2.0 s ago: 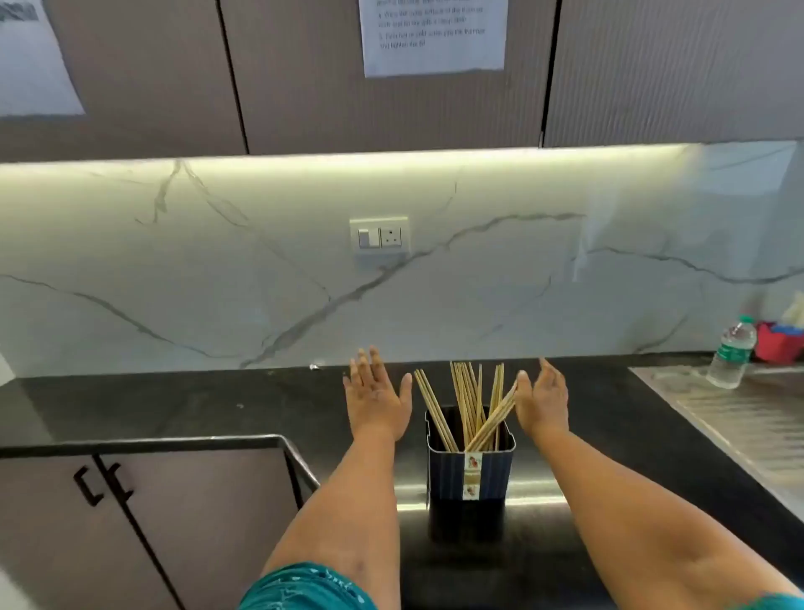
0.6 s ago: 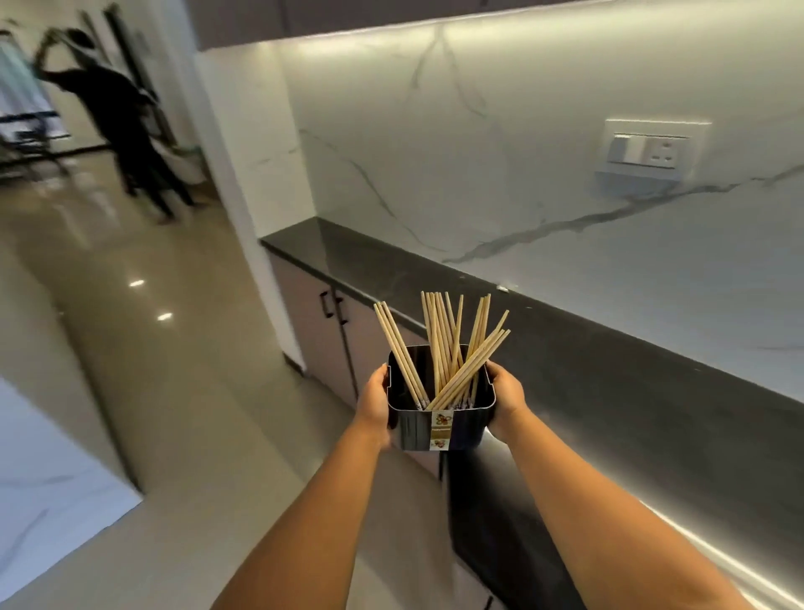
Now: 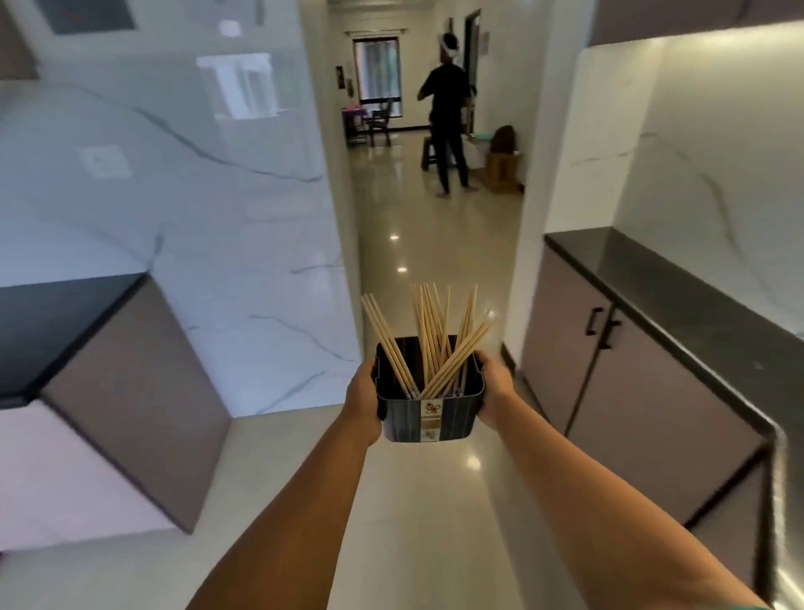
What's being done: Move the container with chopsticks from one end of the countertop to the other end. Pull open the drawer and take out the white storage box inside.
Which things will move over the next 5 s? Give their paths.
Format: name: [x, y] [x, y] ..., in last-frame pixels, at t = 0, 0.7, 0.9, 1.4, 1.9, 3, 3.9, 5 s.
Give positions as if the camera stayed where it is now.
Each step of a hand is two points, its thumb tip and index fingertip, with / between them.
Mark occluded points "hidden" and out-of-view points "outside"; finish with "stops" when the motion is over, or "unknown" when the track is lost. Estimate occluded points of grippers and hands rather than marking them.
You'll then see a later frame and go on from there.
dark ribbed chopstick container: [430, 397] [84, 469] outside outside outside hidden hidden hidden
bunch of wooden chopsticks: [456, 360] [94, 413] outside outside outside hidden hidden hidden
left hand: [378, 357]/[403, 360] outside outside outside unknown
right hand: [473, 354]/[448, 360] [94, 404]/[75, 424] outside outside outside unknown

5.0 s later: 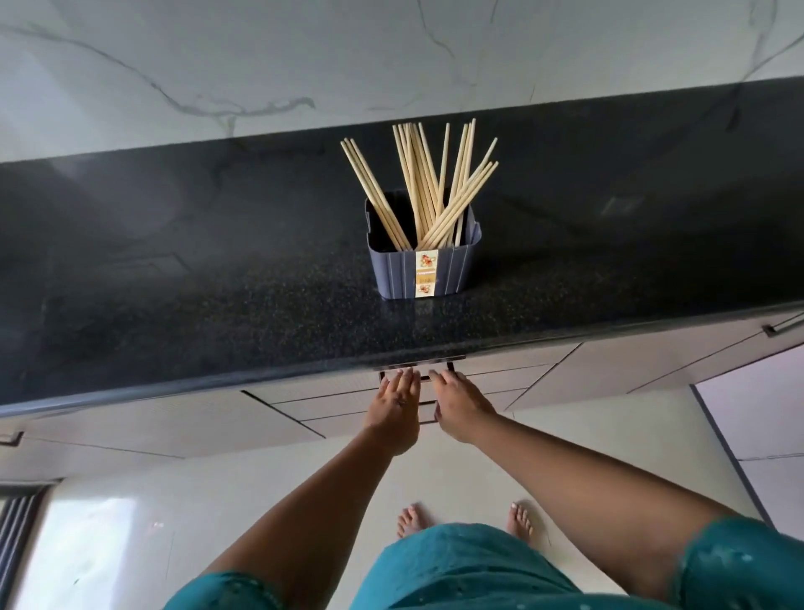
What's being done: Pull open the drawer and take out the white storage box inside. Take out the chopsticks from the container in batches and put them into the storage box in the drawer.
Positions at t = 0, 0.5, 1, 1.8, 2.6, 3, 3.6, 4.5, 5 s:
dark ribbed chopstick container: [423, 253] [423, 253] [423, 253] [423, 253] [423, 253] [423, 253] [423, 253] [444, 260] [437, 255]
top kitchen drawer with black handle: [416, 375] [414, 384] [432, 443] outside [440, 586] stops
white slotted storage box: hidden hidden [423, 378] [423, 378] [439, 507] [431, 478] [432, 481] [437, 487] [437, 487]
bunch of wooden chopsticks: [457, 206] [457, 206] [457, 206] [457, 206] [457, 206] [457, 206] [457, 206] [461, 199] [469, 192]
left hand: [414, 406]/[414, 366] [417, 423]/[409, 381] [454, 574]/[424, 490] outside outside [361, 540]/[329, 521] [351, 527]/[358, 535] [440, 234]/[425, 204] [448, 242]/[432, 202]
right hand: [438, 399]/[432, 368] [443, 412]/[431, 378] [462, 530]/[453, 495] outside outside [518, 513]/[534, 489] [518, 484]/[517, 479] [455, 188]/[478, 208] [471, 172]/[467, 186]

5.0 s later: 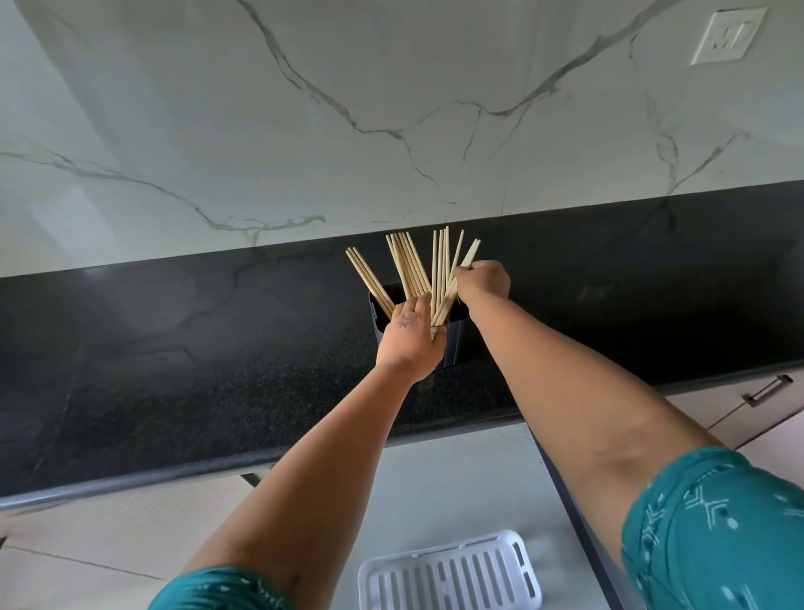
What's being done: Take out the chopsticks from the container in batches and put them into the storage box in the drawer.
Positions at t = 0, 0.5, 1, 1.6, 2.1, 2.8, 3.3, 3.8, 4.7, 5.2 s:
dark ribbed chopstick container: [433, 335] [422, 365] [422, 365] [422, 365] [422, 365] [422, 365] [427, 343] [422, 343] [428, 357] [428, 357]
bunch of wooden chopsticks: [456, 284] [445, 232] [400, 519] [442, 605] outside stops
bunch of wooden chopsticks: hidden hidden [442, 276] [442, 276] [442, 276] [442, 276] [442, 276] [431, 278] [461, 256] [418, 526]
left hand: [441, 324]/[426, 292] [458, 258]/[448, 246] [421, 506]/[430, 484] outside/[412, 588] outside [427, 409]/[421, 405] [413, 305]/[402, 281] [414, 302]/[403, 270] [486, 308]/[475, 300] [449, 490]/[461, 478]
right hand: [456, 269]/[454, 280] [433, 230]/[437, 239] [447, 552]/[427, 506] [486, 587]/[460, 563] [489, 599]/[477, 594] [435, 394]/[425, 396] [434, 287]/[464, 281] [421, 276]/[436, 282] [452, 270]/[458, 280] [529, 438]/[513, 425]

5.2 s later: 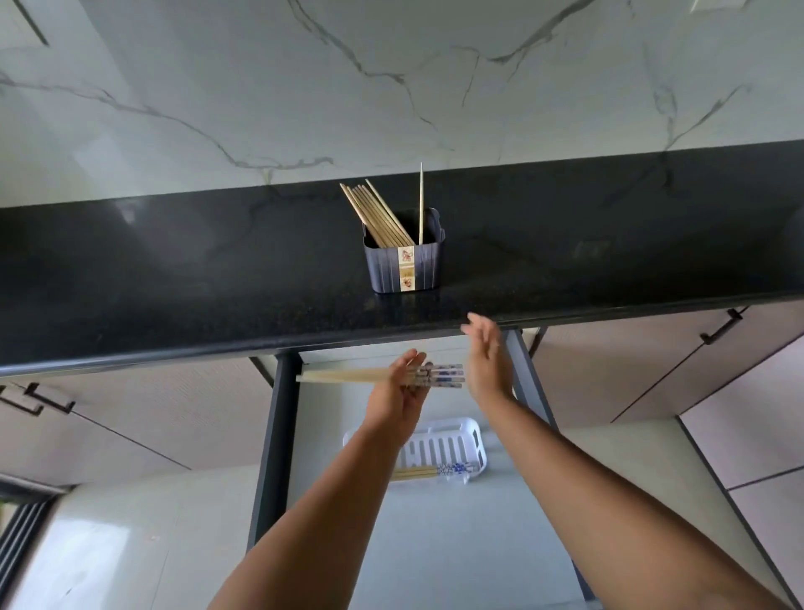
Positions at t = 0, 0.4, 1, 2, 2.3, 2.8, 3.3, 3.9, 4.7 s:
bunch of wooden chopsticks: [382, 376] [381, 409] [403, 435] [411, 459] [411, 462] [408, 461] [408, 451] [412, 445] [412, 445]
left hand: [411, 361]/[422, 354] [418, 396]/[430, 387] [356, 431]/[360, 425] [393, 491]/[383, 448] [393, 488]/[384, 443] [386, 486]/[385, 464] [389, 487]/[378, 469] [388, 282]/[382, 285] [370, 236]/[369, 228]
right hand: [474, 318]/[468, 317] [447, 381]/[449, 375] [470, 442]/[454, 427] [433, 456]/[434, 449] [429, 463]/[435, 452] [423, 487]/[437, 462] [423, 489]/[436, 465] [396, 281]/[398, 282] [408, 236]/[412, 242]

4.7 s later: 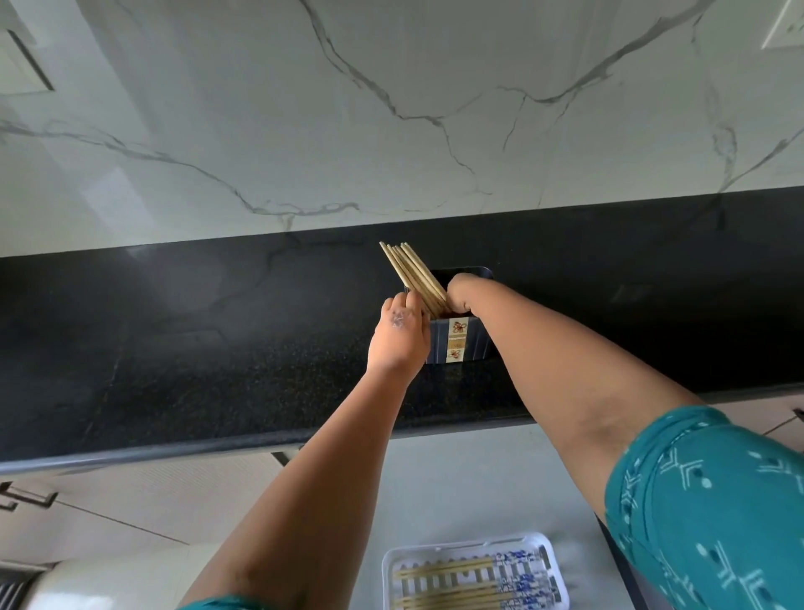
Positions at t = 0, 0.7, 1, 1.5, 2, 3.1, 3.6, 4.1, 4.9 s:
bunch of wooden chopsticks: [426, 280] [513, 236] [458, 450] [482, 589] [464, 575] [455, 575] [460, 580] hidden hidden
bunch of wooden chopsticks: hidden [417, 281] [417, 281] [417, 281] [417, 281] [417, 281] [417, 281] [417, 281] [429, 269]
left hand: [420, 312]/[417, 301] [475, 379]/[438, 353] [511, 528]/[525, 522] outside/[427, 587] outside/[421, 567] outside/[430, 592] outside/[432, 572] [451, 391]/[453, 376] [421, 315]/[424, 319]
right hand: [457, 305]/[460, 309] [489, 260]/[477, 267] [465, 490]/[462, 487] [525, 592]/[501, 565] [517, 580]/[487, 553] [517, 569]/[496, 554] [511, 571]/[503, 562] [462, 377]/[460, 374] [437, 299]/[447, 302]

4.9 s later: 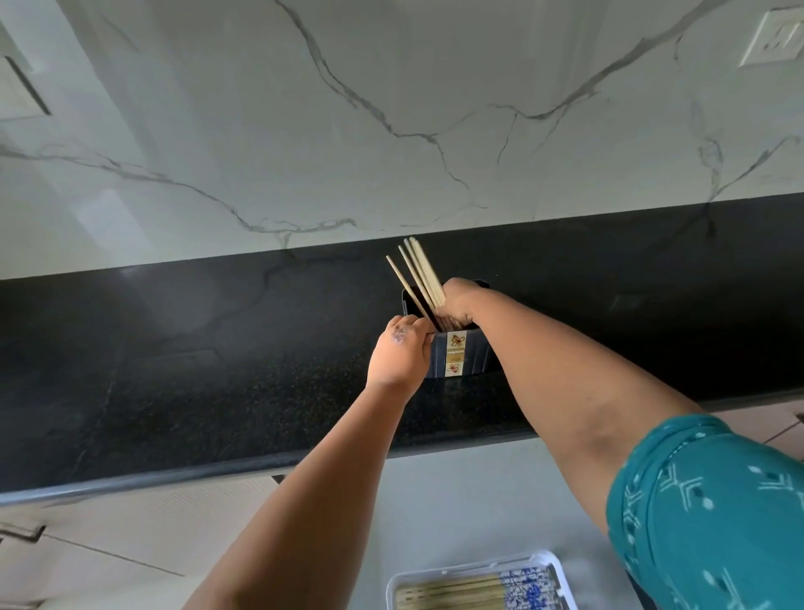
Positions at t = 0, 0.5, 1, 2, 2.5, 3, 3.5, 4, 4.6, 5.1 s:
dark ribbed chopstick container: [451, 340] [456, 337] [448, 330] [448, 330] [448, 330] [448, 330] [448, 330] [448, 330] [448, 337] [469, 348]
white slotted storage box: [479, 591] [479, 591] [479, 591] [479, 591] [478, 604] [480, 607] [481, 609] stops
bunch of wooden chopsticks: [430, 283] [464, 230] [480, 586] outside hidden hidden hidden hidden hidden hidden
pair of wooden chopsticks: [412, 292] [412, 292] [412, 292] [412, 292] [412, 292] [412, 292] [412, 292] [412, 292] [418, 284] [449, 387]
left hand: [424, 330]/[426, 334] [446, 348]/[446, 343] [449, 556]/[464, 564] outside/[436, 607] outside [397, 608]/outside [385, 595]/outside [457, 419]/[434, 397] [412, 344]/[400, 334] [453, 421]/[445, 420]
right hand: [438, 313]/[448, 316] [452, 250]/[449, 253] [485, 590]/[466, 559] [552, 605]/[532, 583] [579, 585]/[577, 596] [571, 557]/[570, 598] [570, 554]/[565, 583] [459, 354]/[466, 346] [445, 318]/[450, 324] [509, 426]/[498, 424]

